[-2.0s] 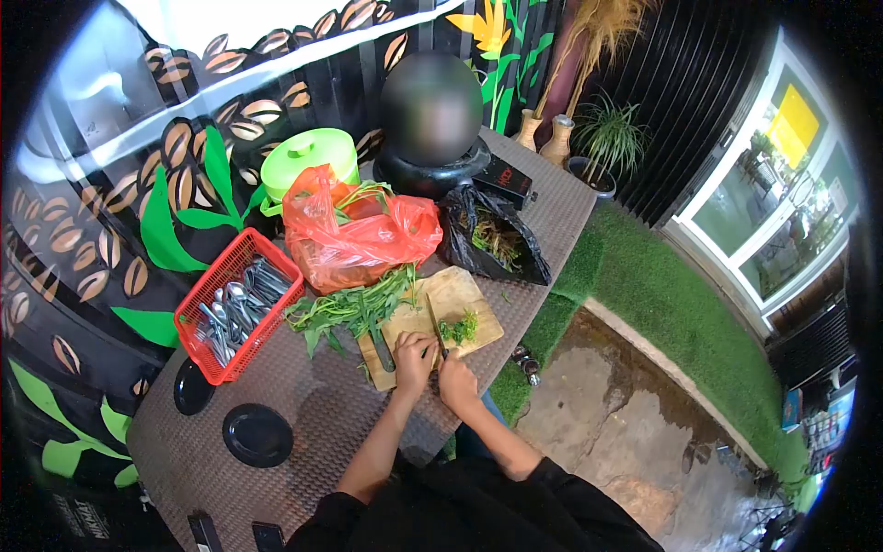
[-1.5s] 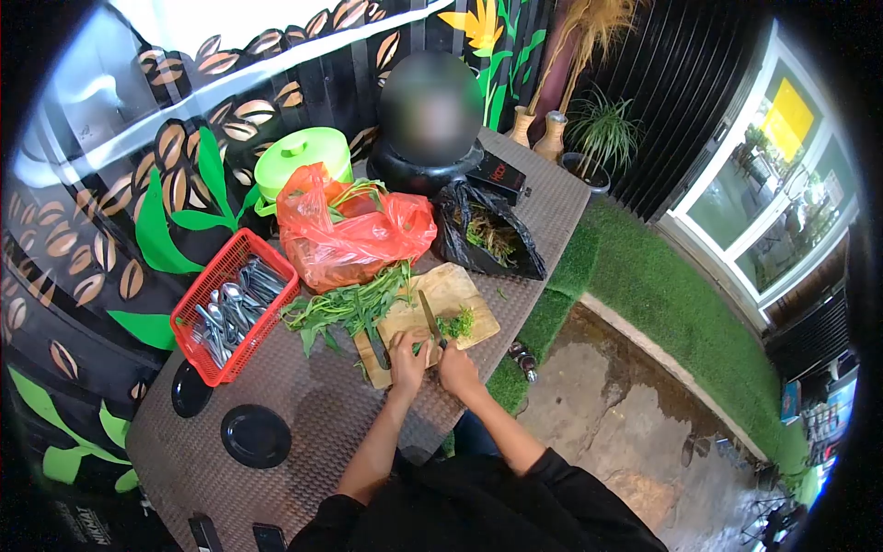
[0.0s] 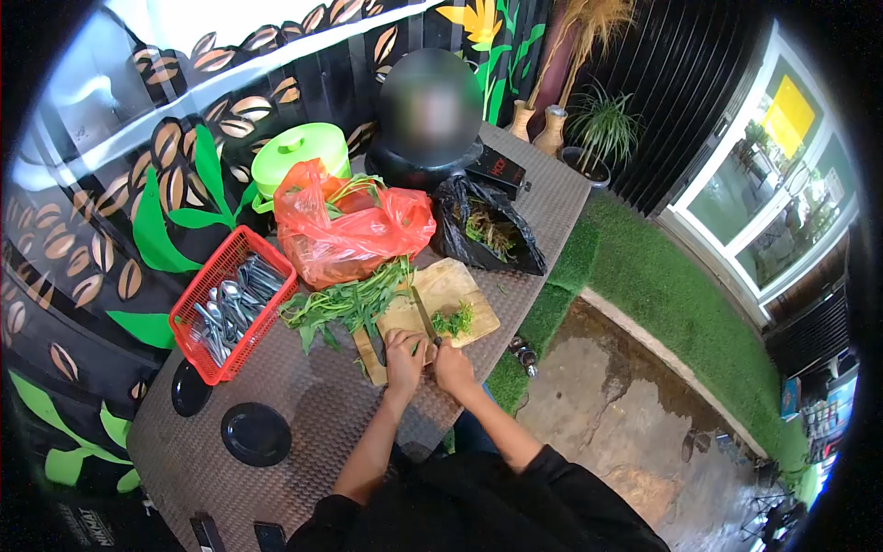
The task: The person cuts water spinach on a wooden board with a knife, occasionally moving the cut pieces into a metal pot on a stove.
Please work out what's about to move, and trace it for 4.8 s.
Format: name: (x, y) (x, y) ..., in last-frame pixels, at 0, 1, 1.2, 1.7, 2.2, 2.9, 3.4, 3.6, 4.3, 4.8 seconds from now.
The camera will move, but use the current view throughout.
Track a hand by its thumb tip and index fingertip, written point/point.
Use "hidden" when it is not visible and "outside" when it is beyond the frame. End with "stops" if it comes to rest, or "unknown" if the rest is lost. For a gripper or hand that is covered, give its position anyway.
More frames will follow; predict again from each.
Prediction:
right hand: (433, 345)/(445, 347) (440, 347)/(454, 346) (448, 345)/(461, 344) (453, 342)/(465, 344) (444, 347)/(458, 346) (438, 348)/(453, 348) (439, 348)/(452, 352) (439, 344)/(453, 345) (440, 347)/(451, 348) (436, 351)/(449, 352)

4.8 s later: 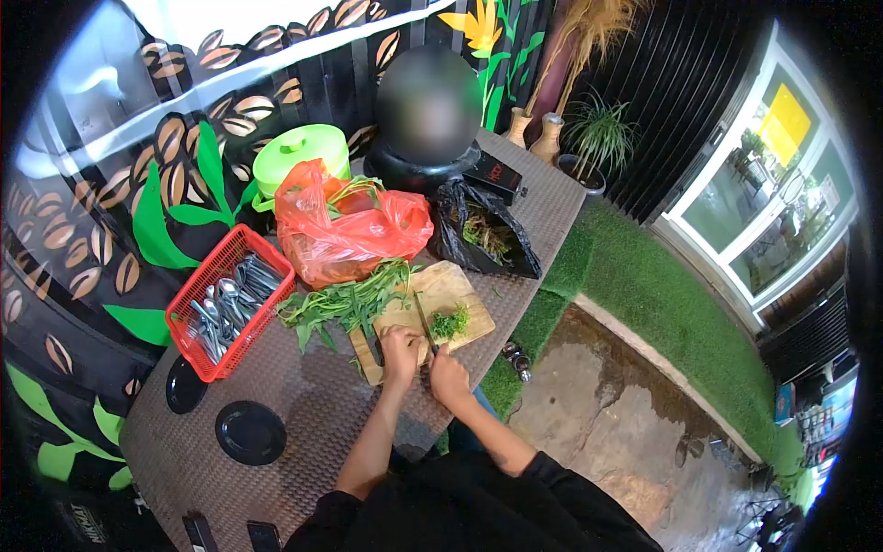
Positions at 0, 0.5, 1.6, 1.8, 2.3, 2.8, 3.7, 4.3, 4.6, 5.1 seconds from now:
kitchen knife with black handle: (426, 328) (426, 329) (426, 323) (426, 332) (424, 325) (425, 332) (475, 312) (475, 310) (468, 323) (451, 326)
left hand: (420, 334)/(418, 331) (418, 338)/(417, 326) (420, 338)/(414, 331) (419, 338)/(413, 331) (423, 338)/(414, 321) (421, 338)/(410, 325) (410, 312)/(414, 300) (436, 340)/(426, 305) (447, 340)/(447, 299) (444, 334)/(441, 311)
right hand: (432, 351)/(445, 353) (431, 351)/(442, 350) (435, 339)/(447, 342) (431, 355)/(445, 357) (432, 346)/(444, 347) (433, 354)/(447, 355) (484, 331)/(493, 334) (484, 331)/(491, 332) (477, 343)/(483, 341) (462, 344)/(463, 352)

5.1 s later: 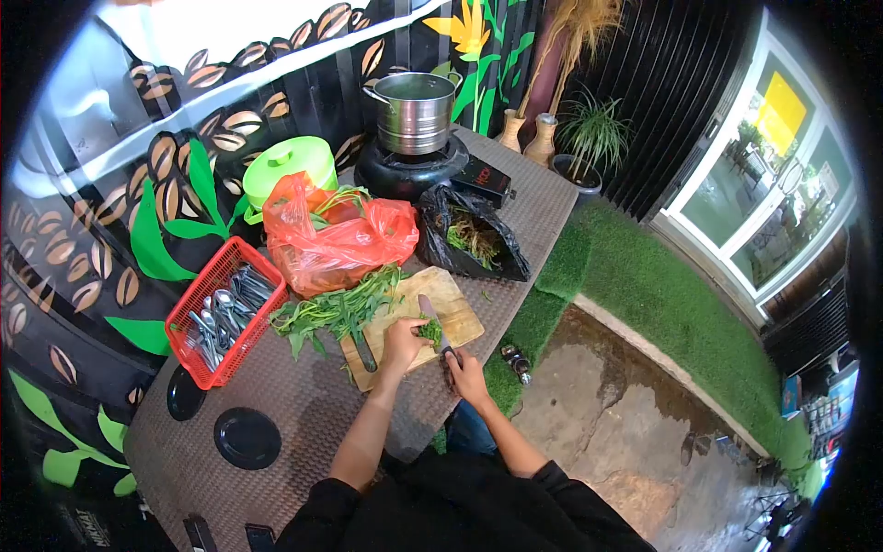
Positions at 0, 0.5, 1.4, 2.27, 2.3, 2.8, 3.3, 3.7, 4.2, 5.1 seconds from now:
kitchen knife with black handle: (437, 331) (431, 315) (439, 117) (431, 74) (432, 74) (435, 74) (439, 67) (464, 116) (444, 280) (435, 326)
pile of chopped water spinach: (430, 331) (422, 316) (422, 115) (426, 97) stops
left hand: (432, 340)/(428, 317) (422, 320)/(416, 297) (416, 129)/(408, 110) (414, 77)/(412, 75) (413, 78)/(412, 76) (422, 90)/(423, 88) (430, 77)/(423, 67) (415, 141)/(413, 137) (387, 295)/(386, 288) (353, 284)/(355, 287)
right hand: (448, 349)/(451, 357) (441, 332)/(444, 336) (451, 122)/(451, 140) (436, 77)/(444, 80) (436, 77)/(444, 81) (439, 79)/(447, 83) (448, 78)/(454, 79) (468, 121)/(474, 118) (463, 299)/(467, 299) (453, 343)/(462, 335)

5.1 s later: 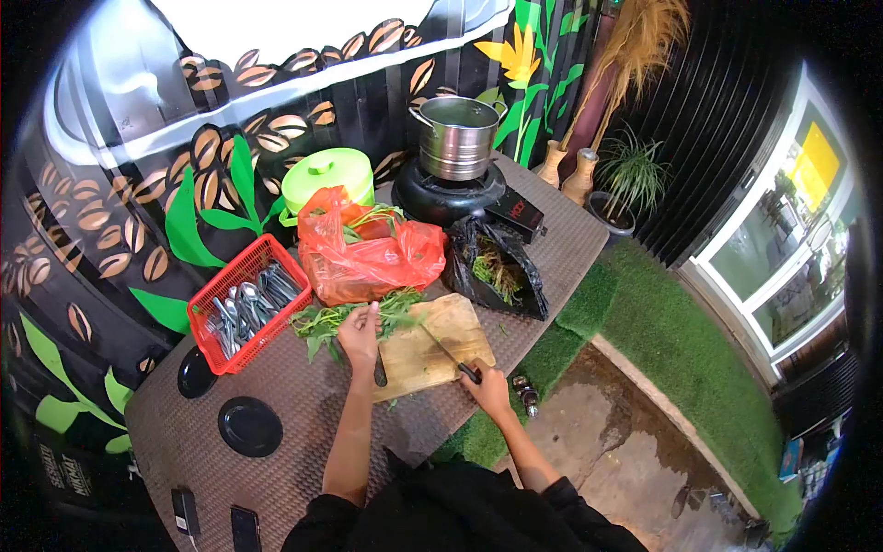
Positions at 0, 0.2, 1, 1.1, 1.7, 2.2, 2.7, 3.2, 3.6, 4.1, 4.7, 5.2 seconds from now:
kitchen knife with black handle: (448, 353) (429, 377) (470, 349) (470, 358) (445, 355) (445, 356) (443, 356) (480, 229) (494, 108) (485, 105) stops
leafy water spinach sprig: (390, 317) (385, 355) (406, 390) stops
left hand: (376, 302)/(377, 306) (359, 302)/(366, 314) (408, 330)/(406, 323) (408, 327)/(408, 316) (433, 330)/(438, 327) (429, 341)/(431, 329) (432, 337)/(433, 332) (463, 213)/(461, 205) (477, 97)/(474, 92) (459, 97)/(460, 92) (470, 102)/(469, 98) (472, 114)/(471, 112)
right hand: (463, 372)/(472, 366) (454, 391)/(462, 386) (474, 370)/(479, 373) (475, 375)/(480, 379) (446, 373)/(449, 382) (451, 375)/(457, 380) (453, 371)/(451, 382) (495, 244)/(490, 261) (503, 115)/(502, 130) (494, 111)/(500, 122) stops

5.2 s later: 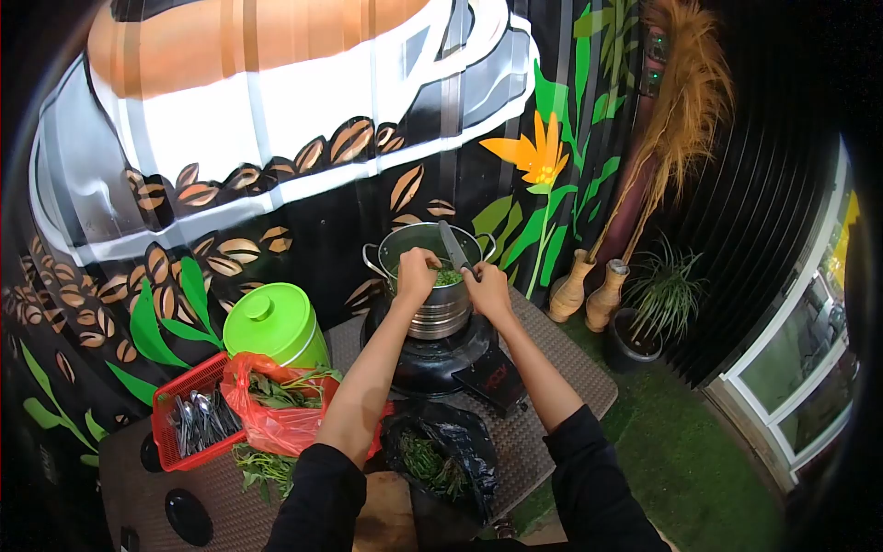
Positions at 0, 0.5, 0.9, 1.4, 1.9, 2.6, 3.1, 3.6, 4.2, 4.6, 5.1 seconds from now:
kitchen knife with black handle: (457, 254) (463, 294) (416, 469) (356, 543) (373, 551) outside (348, 541) (337, 546) (356, 521) (341, 533) (347, 531)
leafy water spinach sprig: (324, 548) (324, 548) (324, 548) (322, 545) (353, 546) outside outside outside (357, 539) (346, 547) (344, 543)
left hand: (437, 263)/(438, 259) (416, 313)/(420, 298) (333, 485)/(331, 473) (321, 515)/(321, 509) (330, 525)/(335, 519) (334, 527)/(340, 519) (349, 534)/(358, 526) (352, 531)/(360, 521) (323, 518)/(324, 504) (324, 517)/(328, 510) (330, 523)/(336, 507)
right hand: (465, 265)/(476, 274) (473, 321)/(471, 332) (426, 500)/(427, 501) outside outside outside outside outside (365, 539)/(369, 535) (353, 547)/(362, 523) (361, 549)/(361, 529)

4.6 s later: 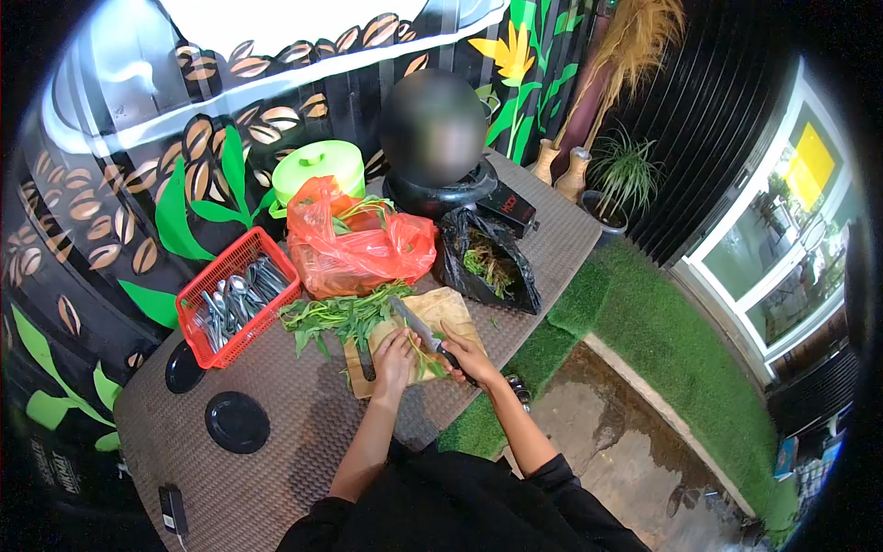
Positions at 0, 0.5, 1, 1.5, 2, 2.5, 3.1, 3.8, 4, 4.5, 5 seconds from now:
leafy water spinach sprig: (428, 362) (422, 361) (425, 366) (428, 368) (424, 371) (424, 367) (420, 356) (419, 354) (421, 352) (428, 351) (441, 349)
left hand: (403, 330)/(403, 325) (411, 333)/(410, 320) (425, 340)/(424, 325) (433, 345)/(432, 330) (426, 347)/(430, 336) (418, 343)/(421, 334) (416, 333)/(414, 325) (416, 331)/(412, 322) (420, 333)/(417, 324) (425, 331)/(421, 320) (426, 332)/(428, 324)
right hand: (444, 342)/(443, 320) (454, 339)/(446, 322) (445, 352)/(446, 327) (451, 348)/(453, 322) (443, 347)/(447, 325) (451, 333)/(449, 347) (455, 340)/(451, 337) (451, 358)/(439, 361) (452, 353)/(445, 341) (460, 351)/(460, 331) (455, 348)/(452, 335)

